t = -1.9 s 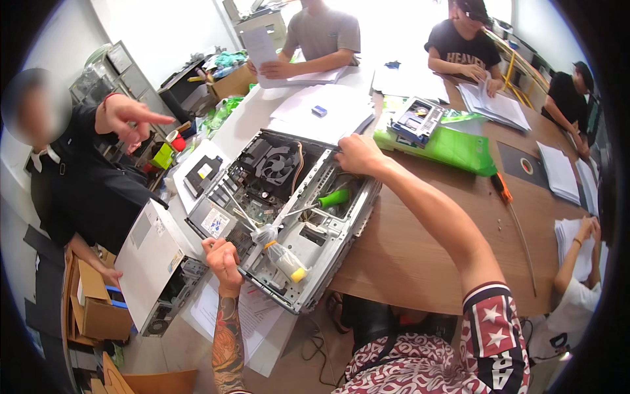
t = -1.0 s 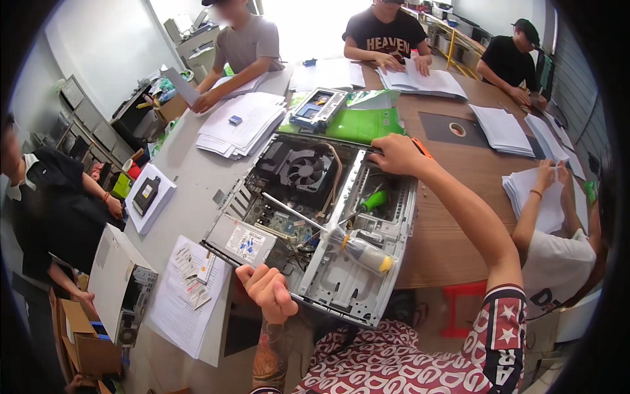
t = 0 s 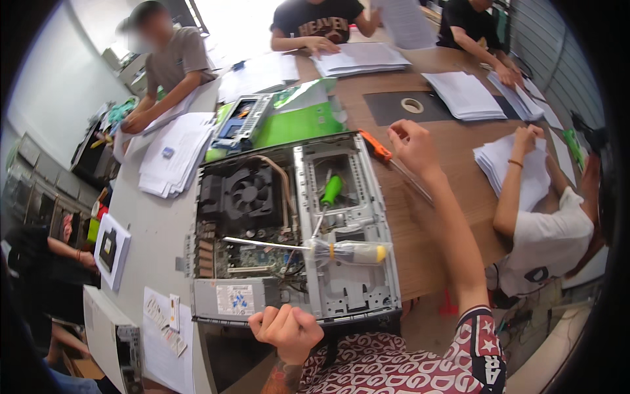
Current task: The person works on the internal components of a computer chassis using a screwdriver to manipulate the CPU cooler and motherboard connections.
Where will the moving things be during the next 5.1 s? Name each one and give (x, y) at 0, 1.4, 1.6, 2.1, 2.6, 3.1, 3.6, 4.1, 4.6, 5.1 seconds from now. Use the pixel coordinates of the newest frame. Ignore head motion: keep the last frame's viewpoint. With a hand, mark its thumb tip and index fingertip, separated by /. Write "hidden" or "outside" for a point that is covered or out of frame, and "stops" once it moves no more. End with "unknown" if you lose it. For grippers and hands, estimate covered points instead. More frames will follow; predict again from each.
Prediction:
plastic-wrapped yellow and black screwdriver: (327, 251) (334, 245) (338, 240) (351, 121) (208, 181) (226, 182) (227, 184) (232, 190) (226, 186) (218, 198)
green-handled screwdriver: (328, 197) (303, 210) stops
left hand: (294, 312)/(297, 326) (243, 183)/(237, 187) (229, 180)/(226, 187) (243, 192)/(251, 184) (252, 202)/(254, 192) (263, 211)/(260, 209) (262, 219)/(265, 204) (260, 222)/(264, 205) (269, 221)/(270, 217) (264, 223)/(265, 210)
right hand: (391, 132)/(393, 132) (366, 270)/(357, 235) (370, 255)/(360, 228) (363, 75)/(364, 50) (152, 172)/(158, 163) (183, 170)/(203, 175) (188, 177)/(196, 180) (186, 179)/(195, 181) (180, 173)/(197, 185) (179, 184)/(198, 194)

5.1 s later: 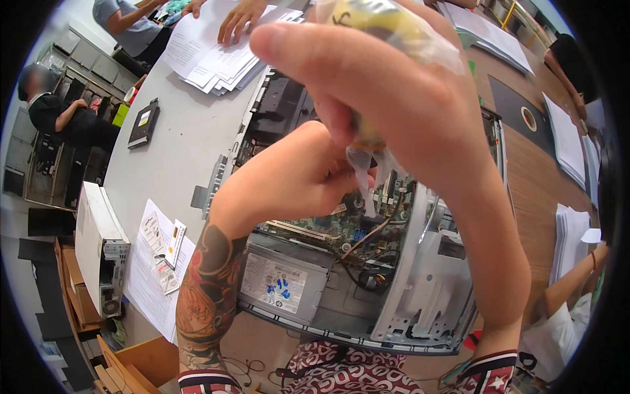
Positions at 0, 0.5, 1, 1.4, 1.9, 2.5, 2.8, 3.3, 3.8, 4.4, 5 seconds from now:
plastic-wrapped yellow and black screwdriver: (366, 138) (342, 150) (385, 144) (381, 117) (361, 101) (266, 54) (246, 35) (245, 10) (337, 11) outside (206, 18)
left hand: (365, 188)/(370, 167) (343, 182)/(367, 177) (350, 188)/(375, 180) (361, 170)/(363, 165) (364, 165)/(351, 152) (316, 133)/(309, 124) (263, 136)/(252, 104) (282, 114)/(271, 83) (341, 119)/(342, 98) (265, 72)/(276, 60) (246, 69)/(258, 68)
right hand: (266, 53)/(294, 103) (556, 41)/(331, 34) outside/(394, 35) outside/(304, 30) outside/(288, 28) (270, 88)/(269, 61) (267, 98)/(267, 72) (245, 53)/(272, 31) (295, 18)/(312, 11) (276, 16)/(288, 12) (245, 78)/(267, 63)

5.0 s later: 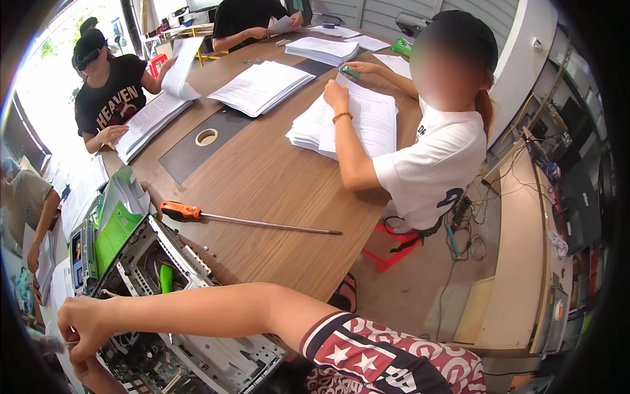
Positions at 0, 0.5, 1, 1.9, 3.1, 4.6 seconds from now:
plastic-wrapped yellow and black screwdriver: (51, 345) (42, 301) (41, 285) (50, 265) (51, 253) (60, 291)
left hand: (79, 341)/(82, 335) (74, 342)/(81, 339) (87, 337)/(81, 330) (95, 335)/(92, 331) (85, 338)/(88, 330) outside/(175, 393)
right hand: (78, 355)/(77, 338) (57, 320)/(70, 322) (53, 303)/(62, 303) (53, 293)/(68, 295) (54, 285)/(67, 285) (50, 307)/(63, 305)

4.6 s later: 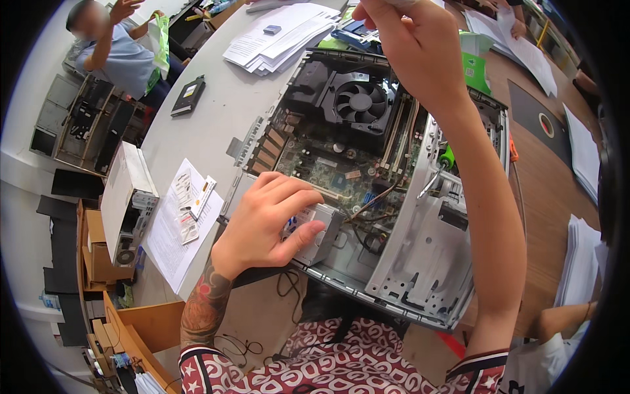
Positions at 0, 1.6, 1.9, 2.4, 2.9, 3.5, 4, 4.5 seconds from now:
plastic-wrapped yellow and black screwdriver: (402, 5) (328, 36) (332, 33) (257, 26) outside outside (453, 1) outside
left hand: (317, 228)/(315, 201) (296, 215)/(297, 212) (284, 211)/(286, 213) (275, 206)/(280, 201) (295, 33)/(305, 29) (393, 107)/(389, 102) (394, 115)/(389, 112) (366, 107)/(372, 100)
right hand: outside/(369, 12) (296, 65)/(303, 77) (302, 59)/(305, 68) (279, 68)/(293, 72) outside/(360, 8) outside/(432, 9) outside/(420, 15) outside/(420, 10)

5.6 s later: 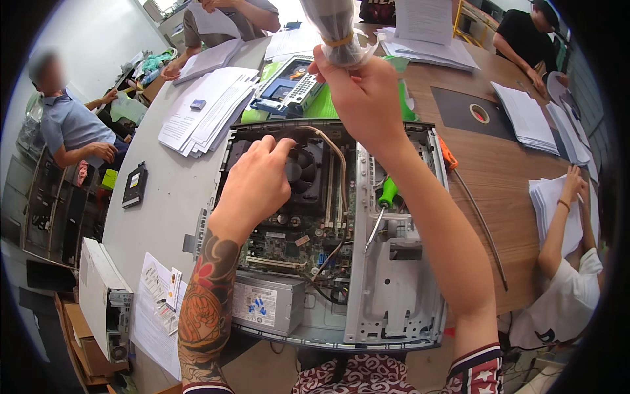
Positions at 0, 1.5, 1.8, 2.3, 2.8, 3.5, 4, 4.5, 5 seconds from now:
plastic-wrapped yellow and black screwdriver: (340, 41) (518, 60) (492, 54) (492, 62) (530, 62) (502, 40) (593, 129) (580, 154) (577, 119)
green-handled screwdriver: (386, 200) (386, 200) (386, 200) (386, 200) (386, 200) (380, 181) (477, 198) (463, 225) (463, 225)
left hand: (274, 167)/(292, 147) (302, 170)/(318, 163) (306, 170)/(319, 164) (304, 165)/(315, 159) (355, 179)/(358, 174) (383, 194)/(388, 164) (473, 205)/(474, 182) (473, 212)/(465, 197) (237, 125)/(232, 129)
right hand: (314, 55)/(316, 71) (491, 53)/(467, 65) (468, 50)/(445, 64) (467, 43)/(447, 62) (506, 50)/(482, 65) (503, 62)/(482, 76) (581, 116)/(567, 110) (574, 121)/(568, 106) (559, 100)/(549, 87)

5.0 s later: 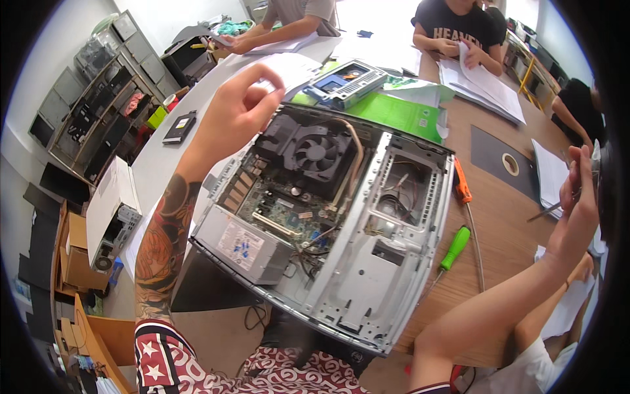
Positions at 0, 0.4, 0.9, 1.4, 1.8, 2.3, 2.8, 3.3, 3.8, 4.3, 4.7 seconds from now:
plastic-wrapped yellow and black screwdriver: (596, 182) (558, 109) (318, 60) (355, 79) (390, 75) (377, 84) (378, 90) (376, 88) (390, 72) (370, 55) (360, 50)
left hand: (282, 94)/(277, 97) (184, 119)/(186, 128) (267, 124)/(269, 122) (290, 97)/(292, 96) (320, 125)/(316, 122) (302, 185)/(309, 170) (300, 174)/(296, 164) (296, 172)/(293, 163) (303, 172)/(311, 156) (305, 199)/(342, 146) (298, 187)/(338, 151)
right hand: (581, 157)/(575, 144) (519, 86)/(509, 69) (277, 61)/(295, 66) (318, 49)/(328, 61) (370, 37)/(368, 47) (358, 48)/(356, 60) (358, 43)/(361, 54) (364, 48)/(364, 67) (361, 52)/(357, 75) (352, 42)/(352, 53) (352, 38)/(354, 40)

